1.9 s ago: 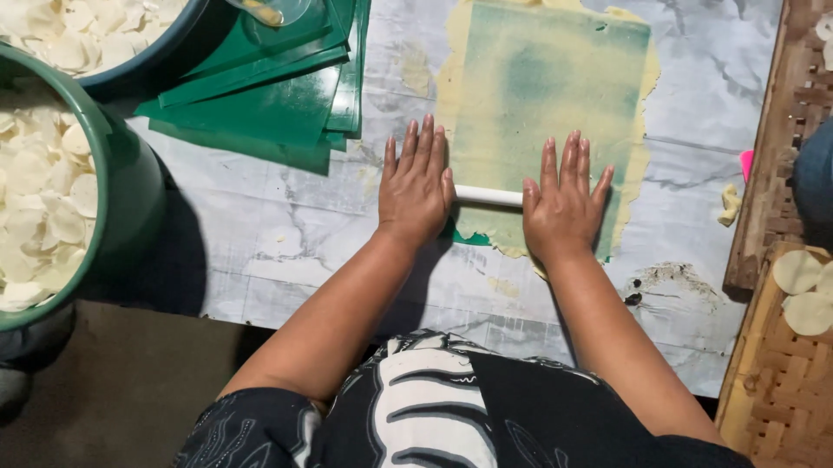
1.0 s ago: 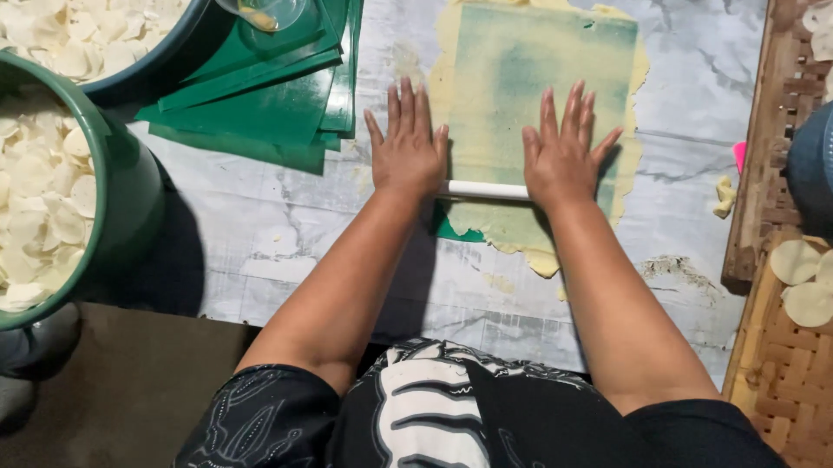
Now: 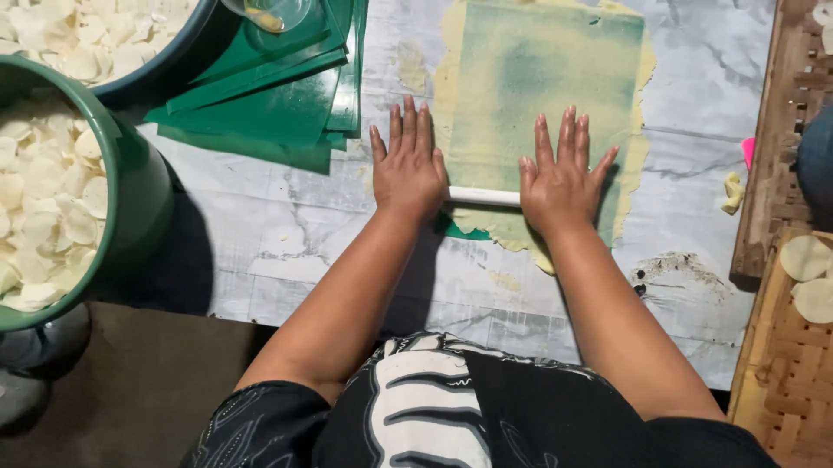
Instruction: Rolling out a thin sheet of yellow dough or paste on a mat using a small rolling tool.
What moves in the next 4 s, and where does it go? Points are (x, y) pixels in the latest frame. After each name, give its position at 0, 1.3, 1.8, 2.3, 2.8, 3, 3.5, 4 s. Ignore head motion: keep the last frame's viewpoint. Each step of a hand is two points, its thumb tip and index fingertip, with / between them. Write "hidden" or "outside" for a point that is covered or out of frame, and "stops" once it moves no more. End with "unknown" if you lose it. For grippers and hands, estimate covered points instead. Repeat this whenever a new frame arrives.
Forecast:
white rolling pin: (487, 196) (487, 249) (526, 212) (532, 249) (485, 220) (434, 184) (417, 174) (449, 201)
small yellow dough scrap: (541, 261) (541, 261) (541, 261) (541, 261) (541, 261) (545, 265) (445, 223) hidden
left hand: (440, 153)/(424, 109) (427, 253)/(417, 213) (481, 202)/(477, 178) (495, 236)/(495, 195) (419, 257)/(430, 230) (387, 232)/(388, 209) (377, 229)/(372, 207) (393, 231)/(393, 213)
right hand: (522, 162)/(539, 121) (511, 261)/(520, 220) (582, 216)/(581, 186) (570, 249)/(590, 210) (562, 286)/(562, 268) (549, 284)/(550, 271) (455, 237)/(456, 233) (474, 224)/(479, 199)

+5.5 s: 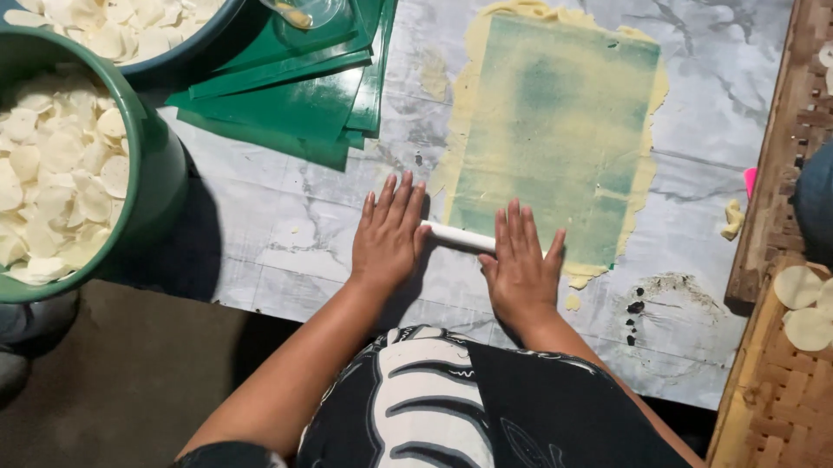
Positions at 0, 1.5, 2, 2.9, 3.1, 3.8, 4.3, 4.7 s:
white rolling pin: (469, 239) (479, 284) (466, 254) (471, 227) (477, 228) (477, 231) (481, 194) (482, 225)
small yellow dough scrap: (573, 303) (573, 303) (536, 289) hidden hidden hidden hidden hidden
left hand: (428, 224)/(422, 183) (416, 270)/(426, 252) (391, 266)/(400, 245) (412, 226)/(415, 210) (424, 213)/(419, 180) (428, 221)/(420, 181) (452, 147)/(432, 109) (440, 213)/(441, 180)
right hand: (480, 252)/(499, 210) (576, 310)/(579, 301) (539, 289)/(540, 287) (494, 234)/(507, 205) (493, 236)/(515, 199) (487, 250)/(516, 207) (498, 179)/(524, 141) (520, 244)/(518, 217)

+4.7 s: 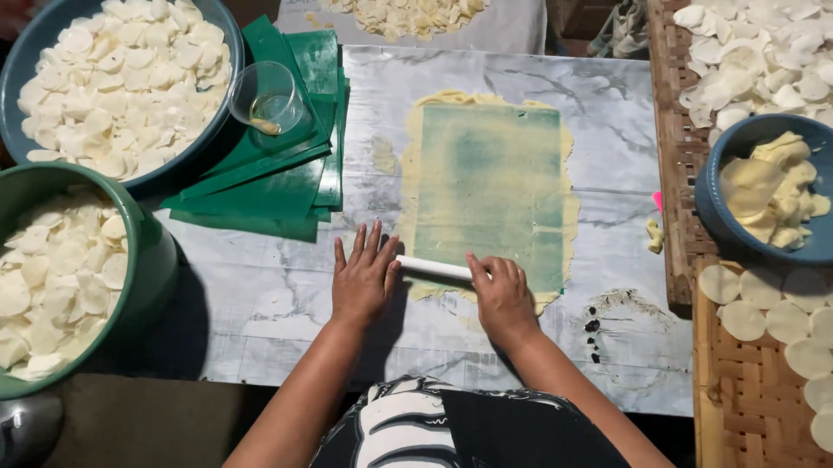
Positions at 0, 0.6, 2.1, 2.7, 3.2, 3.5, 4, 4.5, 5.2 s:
white rolling pin: (440, 269) (472, 217) (502, 146) (502, 126) (502, 110) (500, 125) (518, 100) (510, 64) (352, 189)
left hand: (401, 264)/(398, 236) (450, 181)/(435, 155) (494, 145)/(500, 136) (495, 102)/(486, 80) (489, 82)/(476, 49) (494, 114)/(485, 80) (510, 99)/(493, 84) (487, 98)/(481, 81) (356, 232)/(337, 187)
right hand: (477, 282)/(469, 258) (489, 196)/(513, 169) (538, 161)/(534, 140) (531, 110)/(551, 90) (527, 67)/(546, 41) (529, 108)/(553, 83) (539, 53)/(566, 27) (550, 201)/(545, 195) (737, 199)/(746, 186)

